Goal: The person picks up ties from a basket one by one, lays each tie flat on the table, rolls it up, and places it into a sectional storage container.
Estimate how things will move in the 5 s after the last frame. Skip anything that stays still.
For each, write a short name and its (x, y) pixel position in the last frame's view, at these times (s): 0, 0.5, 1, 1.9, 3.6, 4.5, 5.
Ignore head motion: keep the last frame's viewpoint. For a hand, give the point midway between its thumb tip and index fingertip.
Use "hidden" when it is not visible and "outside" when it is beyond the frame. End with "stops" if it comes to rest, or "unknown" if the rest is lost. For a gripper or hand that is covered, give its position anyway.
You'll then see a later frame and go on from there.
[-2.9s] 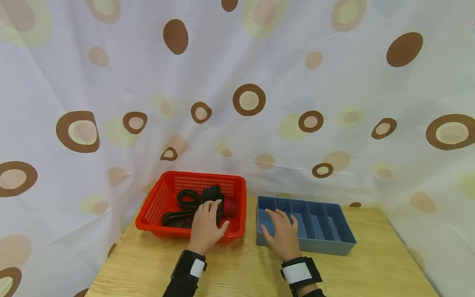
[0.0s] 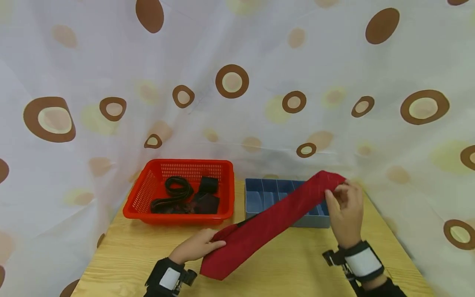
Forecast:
red tie: hidden (261, 270) (250, 267) (281, 266) (268, 250) stops

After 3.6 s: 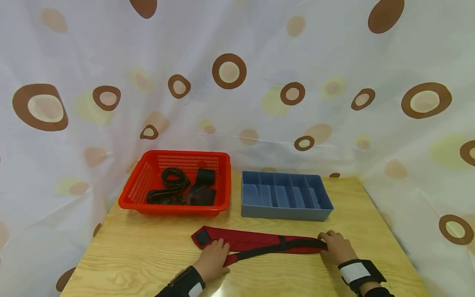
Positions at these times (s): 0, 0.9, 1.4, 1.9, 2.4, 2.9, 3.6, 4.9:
red tie: (263, 243) (262, 243) (262, 243) (268, 244) (268, 243) (269, 244) (270, 244) (275, 244)
right hand: (322, 241) (325, 244) (324, 244) (242, 239) (224, 236) (226, 243) (219, 243) (229, 242)

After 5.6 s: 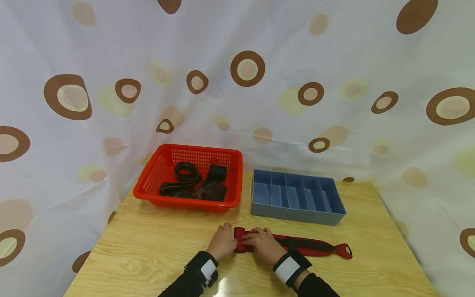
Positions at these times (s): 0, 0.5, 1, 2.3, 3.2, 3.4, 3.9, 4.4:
red tie: (289, 244) (293, 244) (296, 245) (298, 243) (277, 243) (282, 245) (279, 244) (277, 239)
left hand: (242, 231) (254, 233) unknown
right hand: (251, 241) (260, 242) (266, 241) (270, 244) (282, 239) (296, 242) (289, 238) (251, 244)

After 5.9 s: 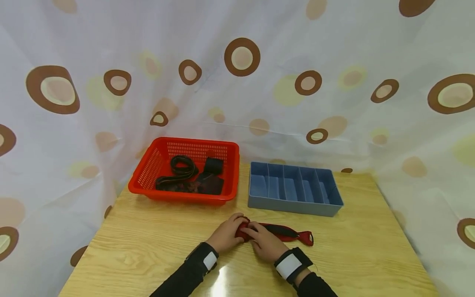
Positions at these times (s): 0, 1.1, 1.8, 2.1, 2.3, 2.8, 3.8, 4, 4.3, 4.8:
red tie: (273, 232) (263, 232) (270, 233) (269, 232) (268, 231) (275, 228) (271, 223) (273, 221) (277, 224) (271, 231)
left hand: (252, 227) (262, 228) (270, 226) (271, 225) (270, 225) (272, 228) (273, 225) (276, 224) (278, 223) (274, 226)
right hand: (250, 231) (270, 231) (277, 231) (276, 233) (275, 232) (274, 233) (276, 229) (277, 223) (277, 222) (276, 226)

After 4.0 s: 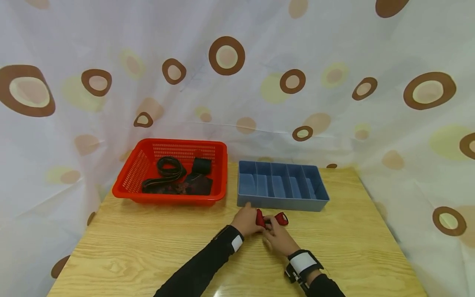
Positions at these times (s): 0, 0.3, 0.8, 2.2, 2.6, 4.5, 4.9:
red tie: (262, 219) (266, 221) (260, 229) (259, 220) (256, 223) hidden (300, 176)
left hand: (266, 222) (267, 220) (264, 223) (259, 209) (257, 214) (256, 201) (256, 196)

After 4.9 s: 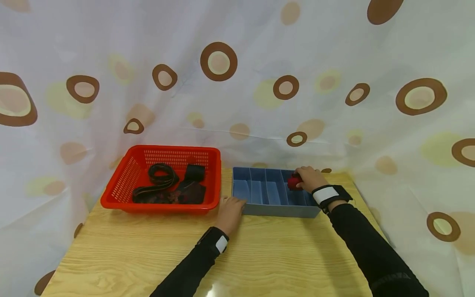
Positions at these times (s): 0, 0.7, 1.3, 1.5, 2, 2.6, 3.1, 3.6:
red tie: (295, 181) (294, 199) (292, 199) (291, 198) (287, 202) stops
black tie: (194, 173) (194, 173) (194, 173) (194, 173) (194, 173) (190, 179) (188, 175) (194, 132)
left hand: (250, 202) (250, 201) (249, 202) (250, 206) (213, 220) (203, 224) (199, 226) (188, 180)
right hand: (299, 178) (294, 194) (290, 199) (290, 196) (247, 159) (196, 170) (193, 159) (204, 117)

